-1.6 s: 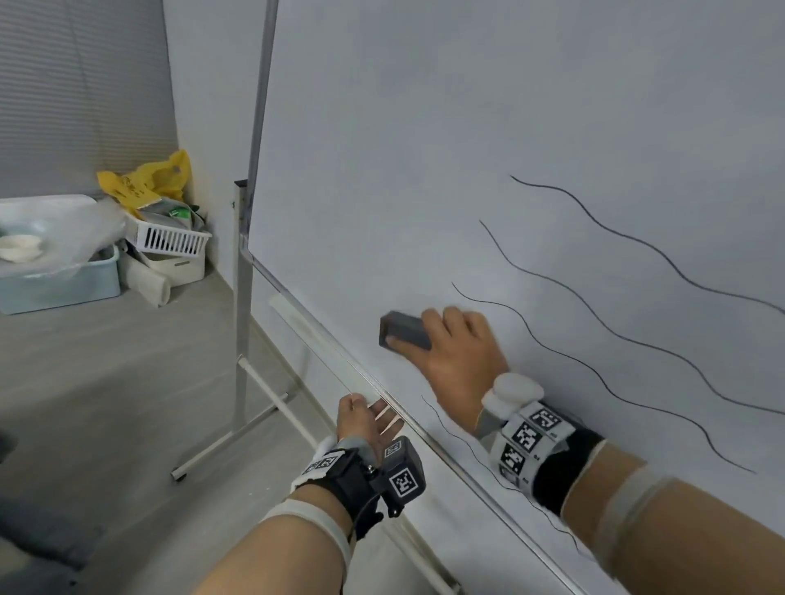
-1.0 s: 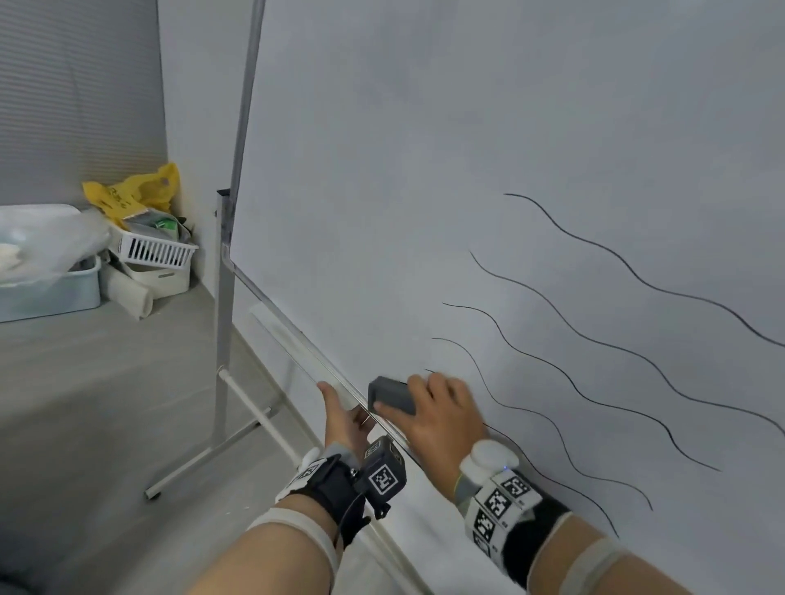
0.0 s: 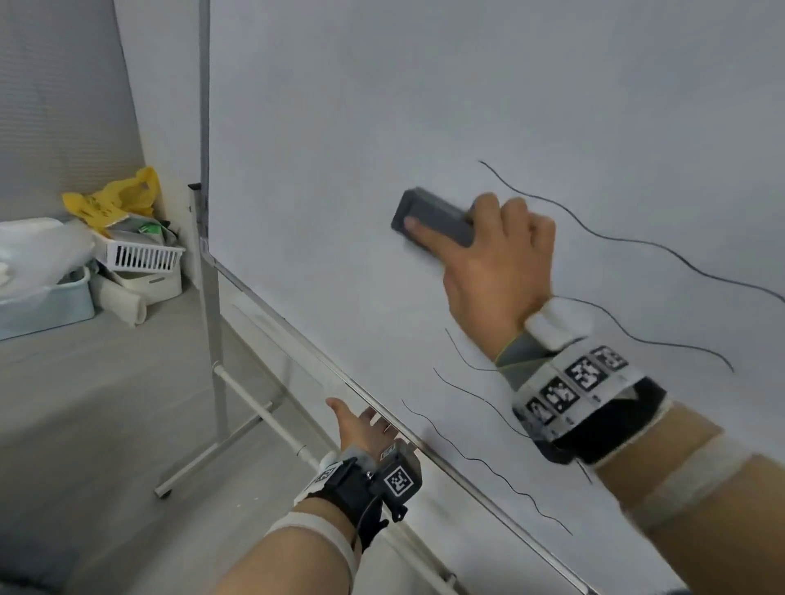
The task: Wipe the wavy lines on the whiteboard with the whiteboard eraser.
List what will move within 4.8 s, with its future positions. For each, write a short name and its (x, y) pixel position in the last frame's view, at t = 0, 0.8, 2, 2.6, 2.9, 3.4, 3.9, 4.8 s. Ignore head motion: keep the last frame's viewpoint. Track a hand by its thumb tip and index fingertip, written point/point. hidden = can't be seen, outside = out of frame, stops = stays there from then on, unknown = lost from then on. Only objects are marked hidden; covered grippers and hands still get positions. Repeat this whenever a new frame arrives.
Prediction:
dark grey whiteboard eraser: (437, 222) (474, 244) (472, 399) (634, 222) (460, 446) (445, 451) (533, 453) (701, 301)
left hand: (329, 388)/(375, 402) (351, 403)/(391, 415) (384, 410)/(420, 425) (393, 419)/(428, 440) (383, 416)/(441, 433) (373, 425)/(436, 439) (399, 433)/(432, 448) (449, 479)/(482, 490)
right hand: (463, 261)/(416, 214) (505, 279)/(454, 236) (503, 421)/(457, 396) (657, 275)/(620, 206) (487, 483)/(457, 455) (466, 482)/(440, 461) (575, 472)/(517, 446) (732, 343)/(685, 289)

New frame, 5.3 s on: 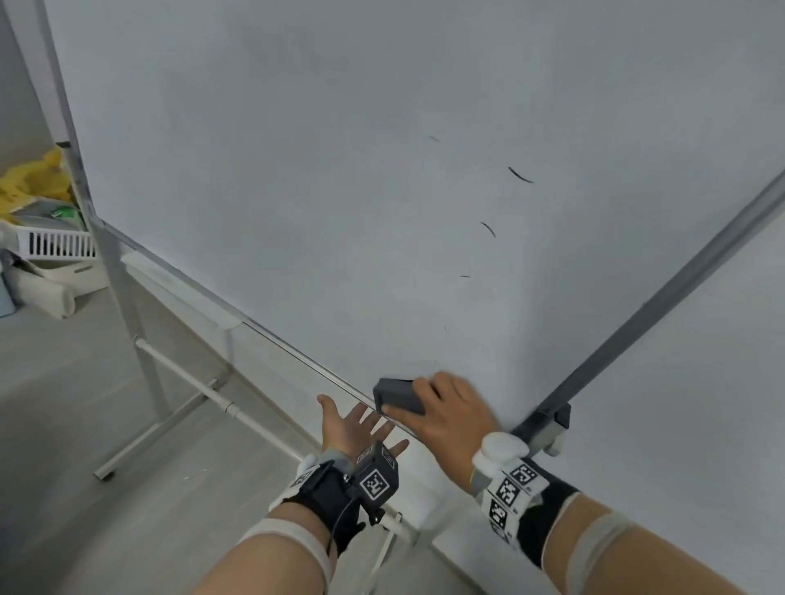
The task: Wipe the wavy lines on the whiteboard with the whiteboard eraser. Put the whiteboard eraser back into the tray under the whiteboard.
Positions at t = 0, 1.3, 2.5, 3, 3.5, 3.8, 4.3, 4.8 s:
dark grey whiteboard eraser: (402, 396) (439, 429) (548, 69) (427, 138) (526, 208) (358, 157) (435, 100) (217, 197)
left hand: (320, 386)/(368, 398) (324, 387)/(367, 407) outside outside outside outside outside outside
right hand: (432, 425)/(391, 402) (466, 454)/(425, 429) (548, 153)/(527, 42) (406, 190)/(418, 103) (483, 226)/(547, 173) (337, 167)/(341, 155) (428, 164)/(425, 62) (238, 253)/(206, 195)

